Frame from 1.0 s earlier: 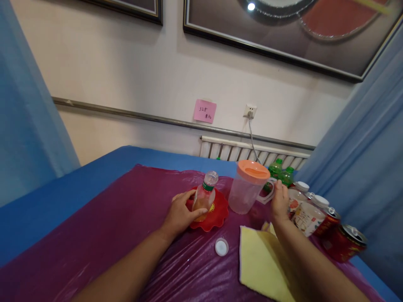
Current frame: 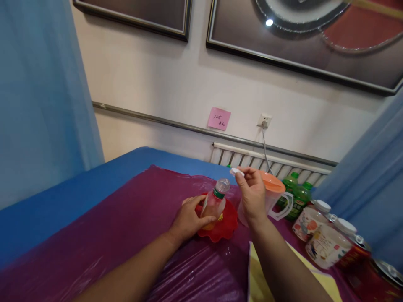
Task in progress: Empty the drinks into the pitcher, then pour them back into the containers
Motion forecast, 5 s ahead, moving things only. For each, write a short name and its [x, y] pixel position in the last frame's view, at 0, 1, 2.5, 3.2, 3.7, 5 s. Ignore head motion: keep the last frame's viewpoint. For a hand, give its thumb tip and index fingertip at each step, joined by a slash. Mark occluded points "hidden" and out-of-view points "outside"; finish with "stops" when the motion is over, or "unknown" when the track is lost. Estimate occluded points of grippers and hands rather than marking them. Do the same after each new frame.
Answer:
clear bottle with green neck band: [214, 206] [216, 209] [217, 209] [217, 208] [220, 206] [377, 259]
white bottle cap: [237, 172] [228, 186] [230, 189] [225, 186] [231, 185] outside
left hand: [214, 219]/[208, 199] [215, 224]/[211, 201] [218, 226]/[212, 203] [216, 223]/[211, 201] [216, 220]/[210, 200] [218, 205]/[212, 192]
right hand: [238, 176]/[242, 173] [230, 190]/[227, 181] [223, 192]/[230, 178] [231, 189]/[228, 175] [228, 188]/[228, 177] [368, 215]/[365, 208]

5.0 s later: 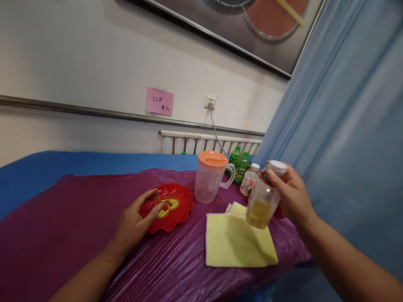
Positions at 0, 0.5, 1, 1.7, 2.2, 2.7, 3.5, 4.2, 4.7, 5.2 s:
clear bottle with green neck band: [263, 200] [277, 205] [278, 208] stops
white bottle cap: [276, 168] [290, 185] [287, 189] stops
left hand: [162, 202]/[157, 191] [157, 201]/[153, 190] [151, 203]/[149, 193] [124, 198]/[94, 174] [107, 200]/outside [108, 181]/[32, 155] [106, 188]/[74, 175] [64, 198]/[62, 196] [82, 209]/[74, 201] [89, 202]/[80, 190]
right hand: [267, 171]/[268, 166] [279, 185]/[285, 183] [274, 201]/[282, 186] [192, 196]/[210, 167] [202, 193]/[256, 174] [194, 177]/[223, 150] outside outside [224, 183]/[235, 169] unknown

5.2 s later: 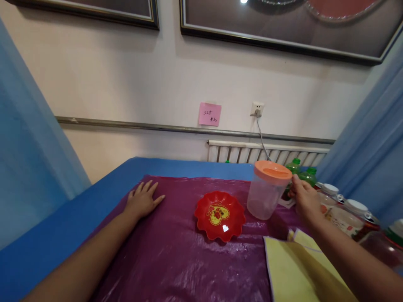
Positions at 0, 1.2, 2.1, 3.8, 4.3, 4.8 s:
clear plastic pitcher: hidden [266, 183] [281, 183] [273, 197] [270, 194] [270, 194]
orange pitcher lid: hidden [270, 164] [286, 160] hidden [173, 247] [189, 240]
clear bottle with green neck band: [385, 250] [385, 250] [385, 250] [385, 250] [385, 250] [379, 241]
white bottle cap: [398, 228] [398, 228] [398, 228] [398, 228] [398, 228] [399, 217]
left hand: [164, 194]/[158, 183] [124, 255]/[126, 230] [193, 274]/[191, 256] unknown

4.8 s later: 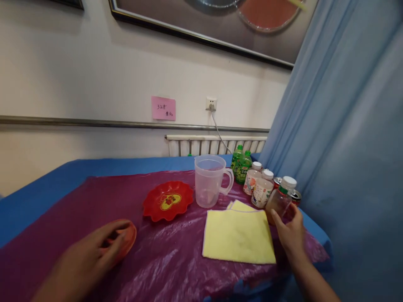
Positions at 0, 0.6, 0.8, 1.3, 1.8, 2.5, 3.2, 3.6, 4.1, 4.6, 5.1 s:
orange pitcher lid: [126, 237] [100, 254] stops
clear bottle with green neck band: [280, 202] [286, 208] [245, 239] [206, 244] [209, 246] [250, 189] [234, 157] [210, 163] [209, 167] [211, 165] [220, 161]
white bottle cap: [289, 183] [303, 179] [248, 193] [196, 202] [193, 203] [179, 229] [180, 231] [176, 230] [175, 231] [174, 229] [174, 228]
left hand: [123, 233]/[127, 225] [185, 236]/[190, 221] [210, 228]/[214, 191] [211, 215]/[202, 186] [204, 206]/[204, 204] [187, 233]/[186, 223] [186, 234]/[187, 227] [184, 234]/[185, 227] [183, 236]/[184, 228] [182, 233]/[183, 226] [179, 231]/[182, 224]
right hand: [274, 210]/[288, 203] [276, 217]/[288, 208] [250, 256]/[239, 221] [212, 260]/[204, 224] [210, 262]/[211, 226] [247, 201]/[254, 180] [241, 159]/[232, 149] [212, 157]/[203, 158] [208, 164]/[204, 166] [214, 161]/[204, 162] [229, 163]/[220, 152]

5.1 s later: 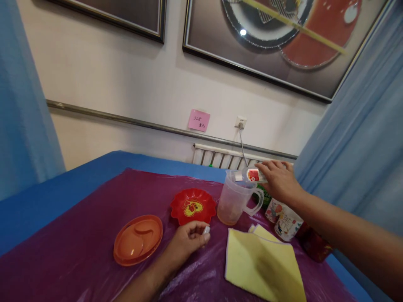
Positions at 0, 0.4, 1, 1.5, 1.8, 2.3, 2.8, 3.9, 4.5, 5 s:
clear bottle with green neck band: [253, 175] [260, 181] [199, 222] [198, 222] [199, 239] [198, 251] [189, 233] [133, 165] stops
white bottle cap: [207, 231] [199, 220] [183, 217] [185, 220] [194, 241] [191, 222] [191, 191] [133, 145] stops
clear bottle with white floral label: [288, 224] [288, 224] [288, 224] [288, 224] [288, 224] [288, 224] [288, 224] [288, 224] [290, 217] [302, 215]
white bottle cap: [300, 204] [300, 204] [300, 204] [300, 204] [300, 204] [300, 204] [300, 204] [300, 204] [299, 201] [316, 200]
left hand: [211, 235]/[209, 230] [205, 224]/[201, 216] [197, 225]/[190, 205] [195, 231]/[204, 207] [225, 246]/[240, 228] [227, 230]/[231, 186] [196, 229]/[193, 209] [157, 175]/[149, 161] unknown
right hand: [263, 179]/[255, 167] [256, 196]/[266, 179] [208, 234]/[213, 210] [214, 231]/[218, 210] [205, 247]/[212, 221] [211, 272]/[201, 232] [211, 250]/[204, 219] [204, 247]/[200, 226] [288, 221]/[302, 217] [290, 217]/[301, 214]

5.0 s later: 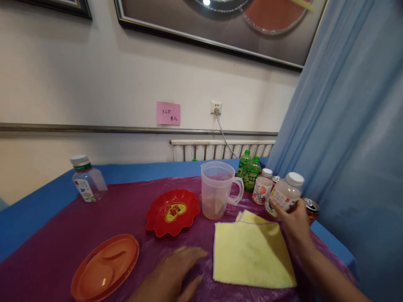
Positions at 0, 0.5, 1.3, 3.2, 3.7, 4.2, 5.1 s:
clear bottle with white floral label: [284, 196] [220, 277] [220, 275] [217, 177] [219, 172] [235, 164] [180, 238]
white bottle cap: [295, 179] [210, 253] [202, 244] hidden hidden hidden [149, 243]
left hand: [197, 283]/[208, 258] [206, 267]/[230, 243] [216, 253]/[209, 243] unknown
right hand: [271, 202]/[283, 195] outside/[210, 249] outside/[213, 250] [216, 175]/[211, 176] [221, 168]/[216, 169] [236, 173]/[236, 156] [188, 249]/[187, 220]

